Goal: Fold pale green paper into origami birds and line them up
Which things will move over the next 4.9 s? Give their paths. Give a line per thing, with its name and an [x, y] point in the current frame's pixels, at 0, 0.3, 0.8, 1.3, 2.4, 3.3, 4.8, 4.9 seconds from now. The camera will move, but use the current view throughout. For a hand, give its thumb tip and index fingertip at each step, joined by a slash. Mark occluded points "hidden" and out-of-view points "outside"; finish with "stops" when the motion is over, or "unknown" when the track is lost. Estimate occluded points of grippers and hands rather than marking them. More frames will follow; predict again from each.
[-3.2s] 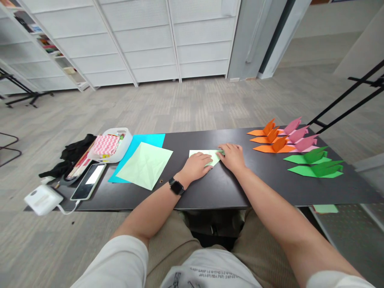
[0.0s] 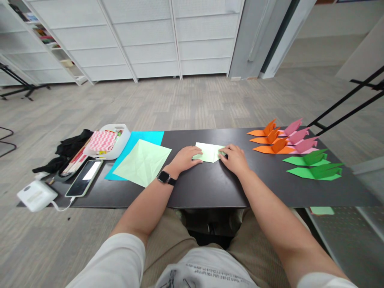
pale green folded origami paper: [208, 153] [208, 153] [210, 150] [200, 138] [208, 151] [212, 158] stops
left hand: [202, 162]/[204, 155] [201, 158]/[203, 155] [211, 159]/[209, 154] [187, 138]/[185, 137] [205, 160]/[205, 157] [210, 170]/[208, 171] [212, 170]/[213, 163] [212, 171]/[213, 162]
right hand: [220, 155]/[219, 152] [222, 158]/[218, 153] [216, 154]/[214, 154] [234, 141]/[230, 137] [229, 154]/[223, 144] [225, 158]/[222, 158] [221, 153]/[219, 150] [221, 153]/[220, 149]

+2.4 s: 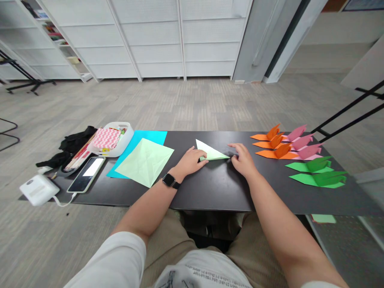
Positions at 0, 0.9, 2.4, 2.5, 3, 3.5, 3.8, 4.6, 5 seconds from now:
pale green folded origami paper: [211, 153] [215, 160] [216, 161] [215, 161] [214, 161] [215, 161] [216, 161] [213, 163] [210, 160]
left hand: [207, 162]/[207, 159] [212, 173]/[210, 173] [214, 173]/[215, 165] [214, 173]/[215, 164] [215, 171]/[216, 160] [214, 172]/[215, 163] [214, 172]/[215, 163] [214, 172]/[216, 161] [201, 154]/[202, 145]
right hand: [232, 156]/[226, 146] [227, 161]/[224, 161] [223, 156]/[222, 152] [224, 156]/[222, 152] [214, 165]/[218, 150] [221, 160]/[228, 147] [229, 156]/[237, 146] [217, 162]/[217, 159] [219, 162]/[216, 158]

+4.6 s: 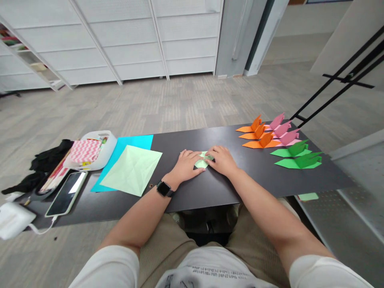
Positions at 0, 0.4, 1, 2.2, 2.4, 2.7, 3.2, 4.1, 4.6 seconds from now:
pale green folded origami paper: [202, 161] [199, 158] [202, 158] [203, 143] [202, 145] [201, 149] [204, 151] [203, 146] [199, 140]
left hand: [204, 170]/[205, 159] [189, 153]/[189, 145] [191, 159]/[193, 154] [191, 152]/[183, 136] [198, 157]/[196, 150] [195, 154]/[194, 154] [192, 153]/[195, 153] [193, 150]/[193, 149] [185, 146]/[183, 144]
right hand: [207, 160]/[206, 157] [208, 159]/[205, 156] [215, 159]/[205, 155] [217, 148]/[215, 149] [214, 150]/[213, 151] [214, 150]/[212, 149] [211, 154]/[210, 153] [212, 153]/[209, 153] [214, 155]/[213, 146]

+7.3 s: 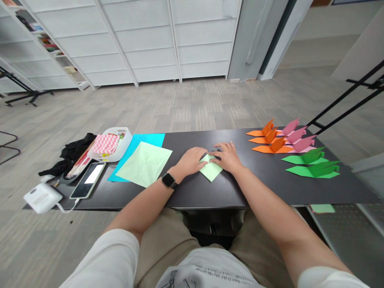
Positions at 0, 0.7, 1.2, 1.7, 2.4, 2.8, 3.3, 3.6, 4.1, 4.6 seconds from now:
pale green folded origami paper: [211, 168] [212, 168] [209, 160] [210, 159] [212, 162] [212, 163] [214, 161] [213, 160] [210, 160] [209, 161]
left hand: [207, 163]/[209, 155] [208, 165]/[211, 156] [205, 161]/[206, 155] [207, 163]/[209, 157] [208, 163]/[210, 164] [212, 168]/[209, 161] [213, 168]/[214, 162] [212, 164]/[213, 159] [207, 160]/[211, 160] [199, 156]/[208, 154]
right hand: [211, 160]/[209, 156] [223, 167]/[220, 165] [225, 154]/[219, 154] [220, 156]/[214, 154] [217, 156]/[217, 156] [216, 157]/[216, 156] [224, 150]/[223, 147] [217, 154]/[218, 155] [213, 171]/[213, 172] [215, 161]/[212, 158]

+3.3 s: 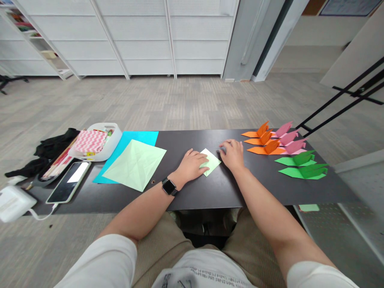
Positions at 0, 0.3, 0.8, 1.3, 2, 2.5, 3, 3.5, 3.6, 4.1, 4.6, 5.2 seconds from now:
left hand: [209, 169]/[209, 163] [208, 165]/[209, 159] [203, 161]/[207, 161] [195, 157]/[204, 155] [194, 157]/[197, 156] [195, 157]/[199, 154] [197, 158]/[199, 158] [201, 158]/[200, 157] [201, 158]/[200, 157] [201, 158]/[201, 157] [203, 164]/[204, 159] [204, 163]/[203, 157]
right hand: [220, 150]/[219, 148] [213, 155]/[213, 155] [208, 172]/[209, 173] [210, 162]/[207, 158] [213, 160]/[208, 157] [213, 160]/[209, 157] [212, 163]/[208, 159] [208, 165]/[207, 162] [209, 165]/[206, 162] [209, 164]/[205, 158] stops

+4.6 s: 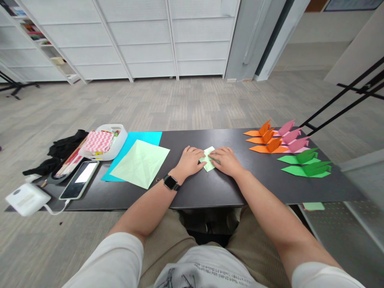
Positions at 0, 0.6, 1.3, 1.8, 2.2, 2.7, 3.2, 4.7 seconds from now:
left hand: [206, 163]/[206, 158] [206, 161]/[206, 156] [203, 157]/[204, 155] [203, 155]/[205, 155] [202, 159]/[205, 160] [206, 160]/[206, 158] [204, 160]/[200, 158] [204, 156]/[201, 158]
right hand: [212, 161]/[207, 158] [212, 162]/[206, 159] [213, 158]/[211, 154] [213, 156]/[212, 156] stops

